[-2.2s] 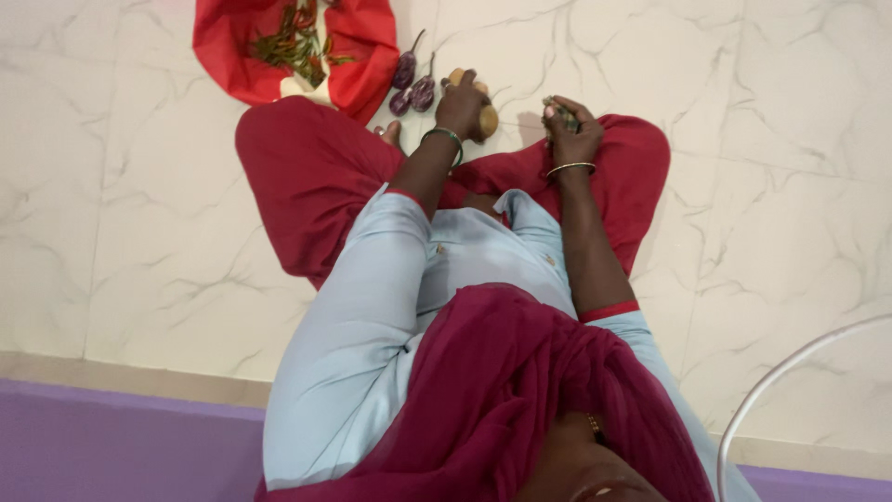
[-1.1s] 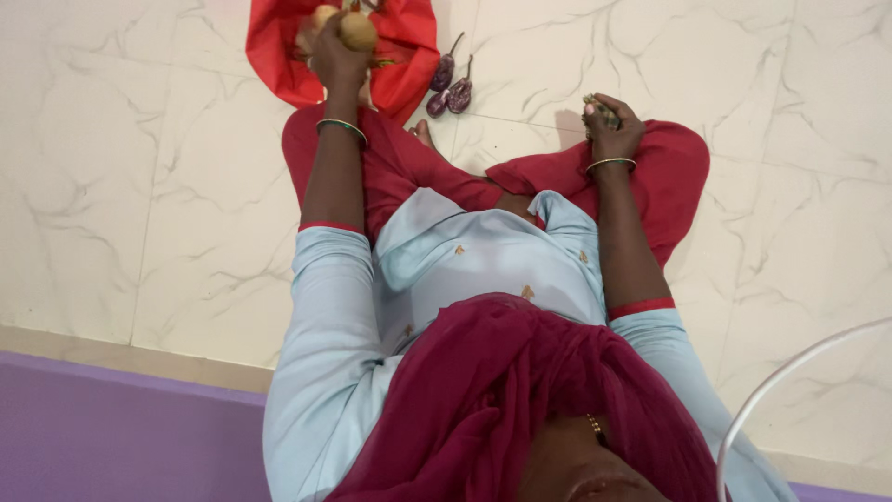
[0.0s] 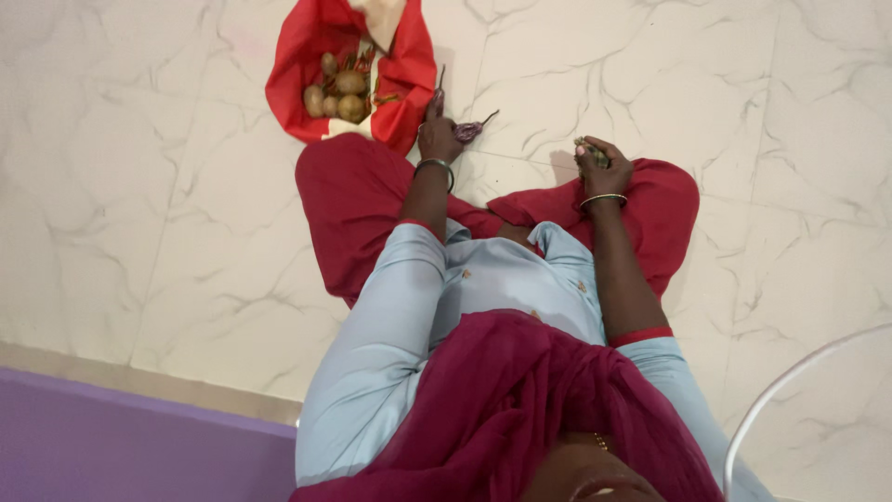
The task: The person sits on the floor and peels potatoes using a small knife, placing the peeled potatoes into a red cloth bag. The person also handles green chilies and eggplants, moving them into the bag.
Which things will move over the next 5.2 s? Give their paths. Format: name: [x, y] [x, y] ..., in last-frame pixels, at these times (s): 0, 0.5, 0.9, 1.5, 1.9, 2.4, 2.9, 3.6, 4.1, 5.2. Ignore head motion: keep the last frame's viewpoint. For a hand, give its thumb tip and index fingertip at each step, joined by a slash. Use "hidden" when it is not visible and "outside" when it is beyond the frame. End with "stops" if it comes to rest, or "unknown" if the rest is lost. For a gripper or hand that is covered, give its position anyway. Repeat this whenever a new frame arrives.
bunch of small purple eggplants: [452, 123] [468, 119] [408, 66] [335, 81] stops
yellow-brown potato: [351, 107] [351, 107] [351, 107] [351, 107] [351, 107] [367, 112] [382, 116] [386, 89] [510, 180] [524, 176]
small green patterned cloth: [594, 153] [594, 157] [596, 156] [585, 156] [578, 161] [575, 166] [573, 171] [569, 169] [550, 170] [524, 177]
left hand: [465, 140]/[454, 136] [476, 133]/[468, 111] [423, 93]/[397, 56] [396, 123]/[391, 113] [374, 89]/[367, 93] [357, 109]/[344, 104] [372, 112]/[361, 92] [353, 87]/[340, 73] [490, 172]/[481, 163] [510, 185]/[503, 163]
right hand: [579, 148]/[584, 139] [580, 153]/[586, 143] [581, 149]/[587, 142] [571, 149]/[577, 140] [568, 160]/[571, 147] [572, 168]/[577, 152] [573, 171]/[572, 153] [570, 173]/[570, 153] [557, 170]/[551, 155] [530, 177]/[521, 169]

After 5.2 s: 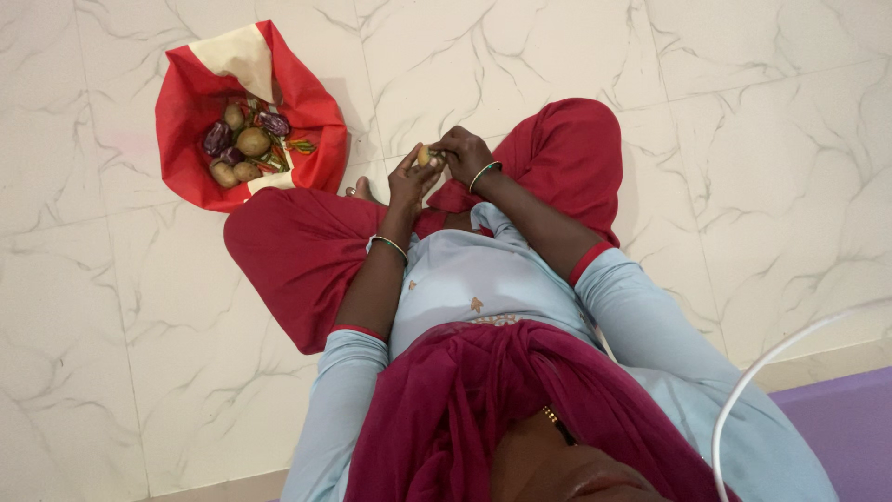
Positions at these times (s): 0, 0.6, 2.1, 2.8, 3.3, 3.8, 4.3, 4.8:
small green patterned cloth: [439, 152] [441, 154] [443, 152] [444, 156] [443, 158] [455, 140] [438, 154] [438, 143]
right hand: [445, 150]/[432, 146] [446, 150]/[435, 149] [449, 147]/[434, 143] [452, 151]/[435, 147] [446, 155]/[432, 153] [455, 137]/[446, 128] [443, 153]/[425, 138] [446, 146]/[431, 129]

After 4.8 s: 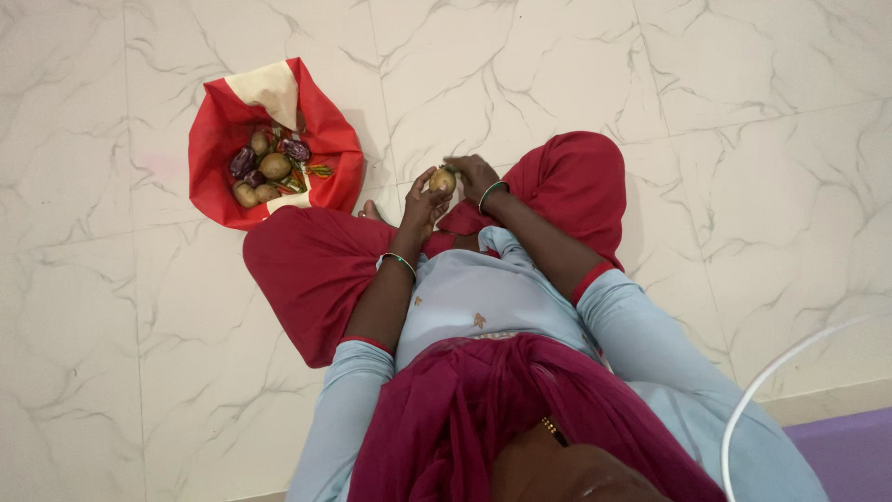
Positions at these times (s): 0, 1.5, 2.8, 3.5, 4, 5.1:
small green patterned cloth: [453, 170] [450, 188] [447, 184] [443, 182] [449, 190] [449, 181]
left hand: [443, 186]/[433, 170] [459, 198]/[443, 184] [453, 196]/[433, 182] [451, 197]/[432, 181] [449, 197]/[430, 179] [434, 178]/[435, 172]
right hand: [461, 174]/[447, 157] [455, 191]/[441, 179] [452, 189]/[437, 178] [450, 192]/[434, 182] [449, 185]/[436, 176] [455, 176]/[443, 166]

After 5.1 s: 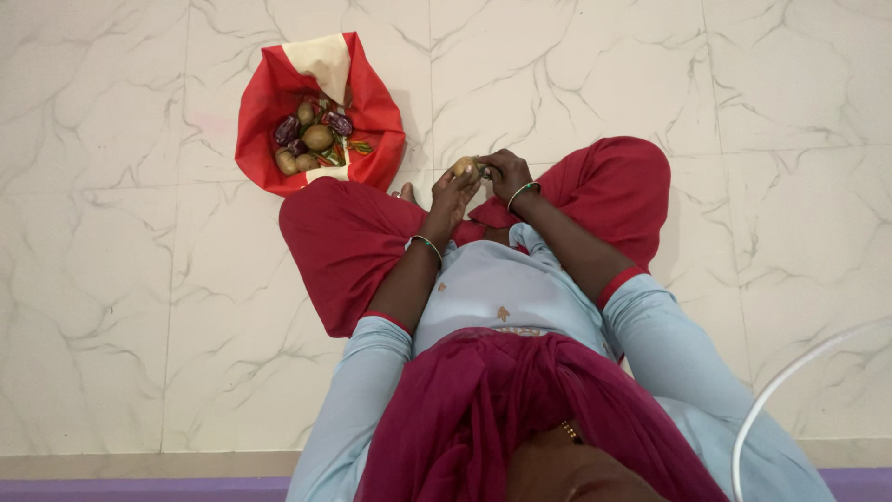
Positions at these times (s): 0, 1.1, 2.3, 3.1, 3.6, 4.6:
yellow-brown potato: [466, 169] [473, 197] [472, 175] [485, 178] [470, 167] [470, 189]
left hand: [470, 166]/[470, 160] [480, 172]/[478, 176] [474, 178]/[472, 162] [484, 183]/[479, 165] [475, 174]/[466, 160] [475, 172]/[473, 172]

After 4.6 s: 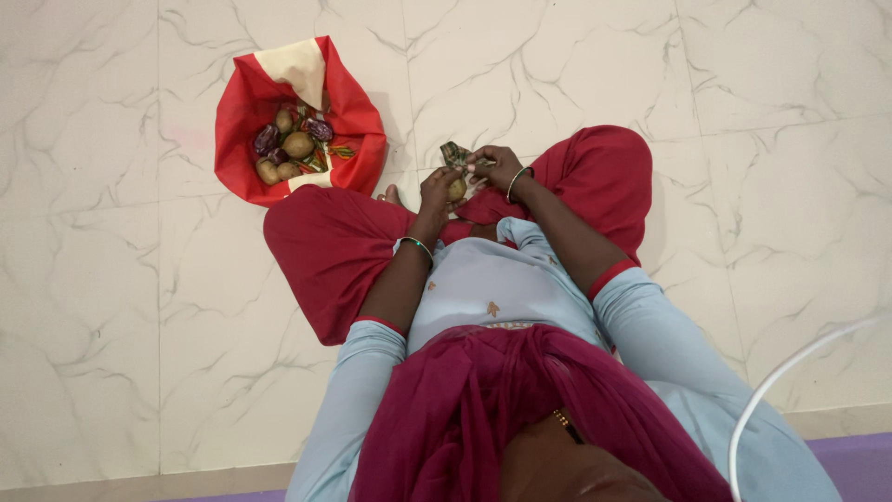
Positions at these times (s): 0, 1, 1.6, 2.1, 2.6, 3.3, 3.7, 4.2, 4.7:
yellow-brown potato: [454, 188] [451, 186] [462, 183] [464, 176] stops
small green patterned cloth: [456, 156] [473, 155] [474, 168] stops
right hand: [470, 167]/[469, 160] [481, 159]/[472, 153] [478, 163]/[469, 158] [479, 179]/[462, 160] [489, 159]/[477, 156] [489, 160]/[472, 156] [482, 163]/[473, 152] [475, 165]/[467, 156] [475, 161]/[467, 154]

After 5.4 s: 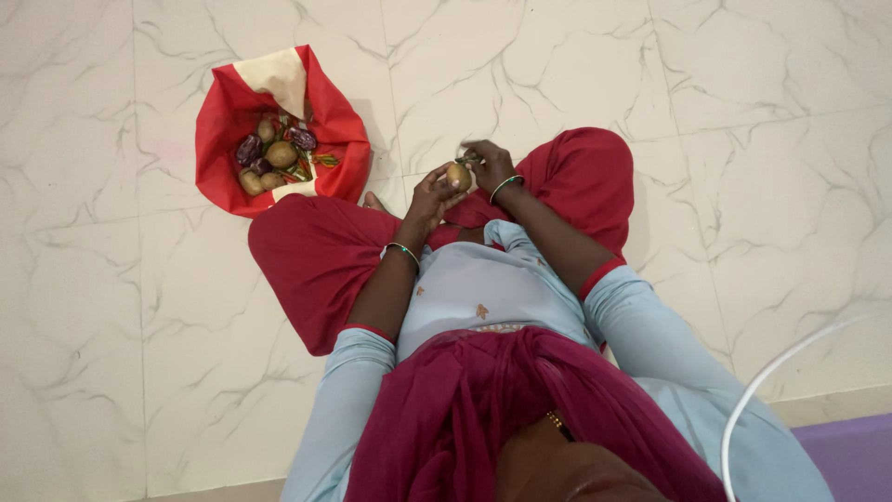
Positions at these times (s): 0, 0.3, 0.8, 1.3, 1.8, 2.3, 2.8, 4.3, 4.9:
small green patterned cloth: [468, 158] [453, 171] [452, 170] [454, 169] [454, 166] [456, 169] [454, 170] [459, 169] [463, 169]
right hand: [470, 162]/[462, 149] [462, 171]/[449, 160] [461, 172]/[447, 159] [459, 171]/[446, 161] [459, 169]/[447, 161] [461, 167]/[449, 160] [462, 172]/[450, 166] stops

